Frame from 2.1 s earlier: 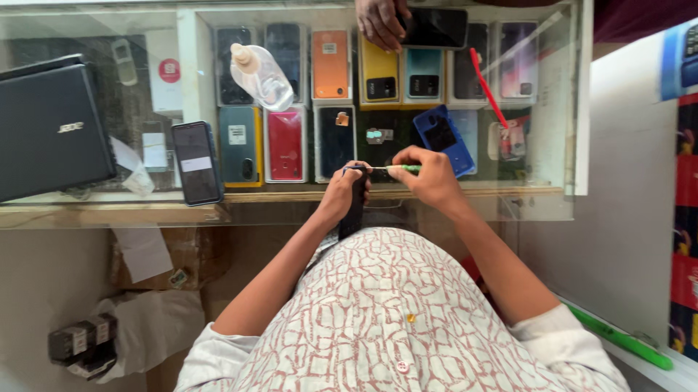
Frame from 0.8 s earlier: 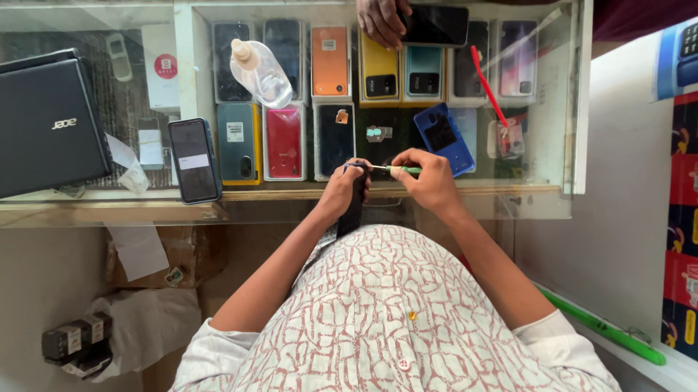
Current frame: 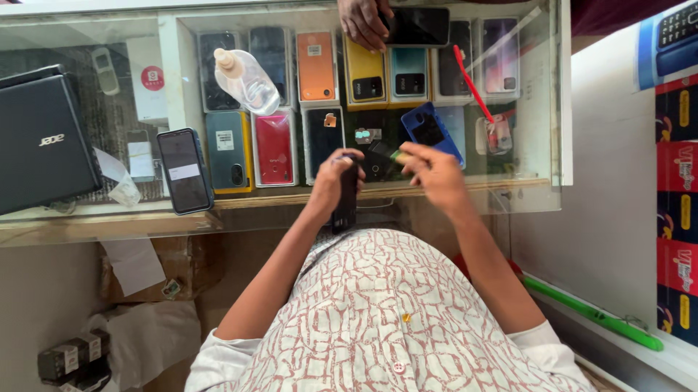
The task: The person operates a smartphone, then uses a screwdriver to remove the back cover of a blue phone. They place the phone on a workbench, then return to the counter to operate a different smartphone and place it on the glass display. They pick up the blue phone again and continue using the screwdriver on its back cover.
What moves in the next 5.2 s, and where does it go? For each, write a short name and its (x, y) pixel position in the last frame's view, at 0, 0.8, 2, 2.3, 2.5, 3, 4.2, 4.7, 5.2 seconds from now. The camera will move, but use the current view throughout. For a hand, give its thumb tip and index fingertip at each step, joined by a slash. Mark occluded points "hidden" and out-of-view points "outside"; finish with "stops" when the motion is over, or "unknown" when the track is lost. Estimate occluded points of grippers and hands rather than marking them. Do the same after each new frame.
black phone with blue frame: (346, 194) (363, 203) (373, 217) (375, 213) (378, 197) (360, 178) (360, 173) (363, 172) (366, 172)
green-handled screwdriver: (400, 158) (444, 151) (410, 155) (438, 158) (450, 169) (422, 203) (420, 194) (424, 192) (426, 192)
left hand: (346, 160)/(360, 156) (340, 138)/(391, 136) (382, 177)/(397, 138) (397, 181)/(416, 160) (393, 174)/(409, 155) (378, 170)/(378, 135) (376, 165)/(375, 131) (380, 166)/(378, 129) (382, 166)/(380, 130)
right hand: (407, 158)/(405, 150) (440, 151)/(446, 148) (394, 168)/(396, 166) (440, 153)/(421, 147) (446, 177)/(453, 157) (417, 205)/(429, 190) (416, 194)/(429, 186) (419, 190)/(430, 188) (422, 190)/(432, 186)

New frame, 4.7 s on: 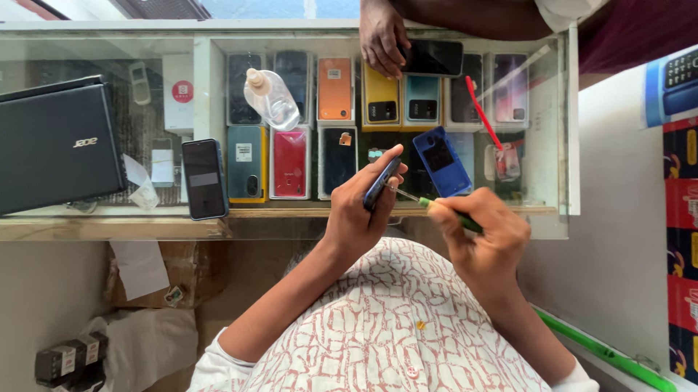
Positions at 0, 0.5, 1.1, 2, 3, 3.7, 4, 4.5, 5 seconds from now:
black phone with blue frame: (381, 186) (384, 186) (382, 187) (382, 186) (379, 194) (376, 189) (369, 216) (366, 211) (372, 206)
green-handled screwdriver: (438, 208) (440, 209) (435, 209) (436, 206) (429, 207) (421, 201) (458, 178) (482, 181) (457, 184)
left hand: (397, 181)/(397, 146) (399, 182)/(399, 148) (398, 182)/(398, 149) (395, 182)/(396, 153) (389, 187)/(392, 159) (385, 188)/(391, 165) (364, 174)/(390, 161) (348, 165)/(381, 154) (353, 170)/(392, 153)
right hand: (434, 206)/(444, 204) (436, 206)/(446, 203) (433, 205)/(439, 203) (430, 202)/(435, 201) (426, 202)/(428, 197) (423, 200)/(423, 192) (456, 185)/(451, 161) (469, 181)/(476, 180) (452, 185)/(460, 187)

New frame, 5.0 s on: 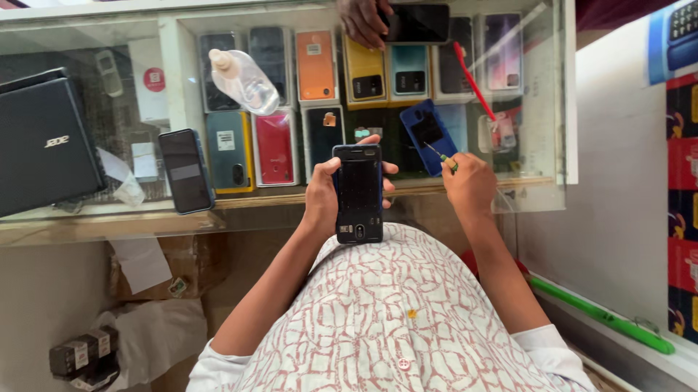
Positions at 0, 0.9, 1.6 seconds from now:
black phone with blue frame: (359, 194) (374, 210) (372, 211)
green-handled screwdriver: (448, 162) (404, 158) (393, 177)
left hand: (336, 157)/(378, 136) (368, 172)/(405, 175) (374, 188)/(408, 166)
right hand: (443, 164)/(452, 165) (383, 162)/(397, 153) (387, 175)/(389, 165)

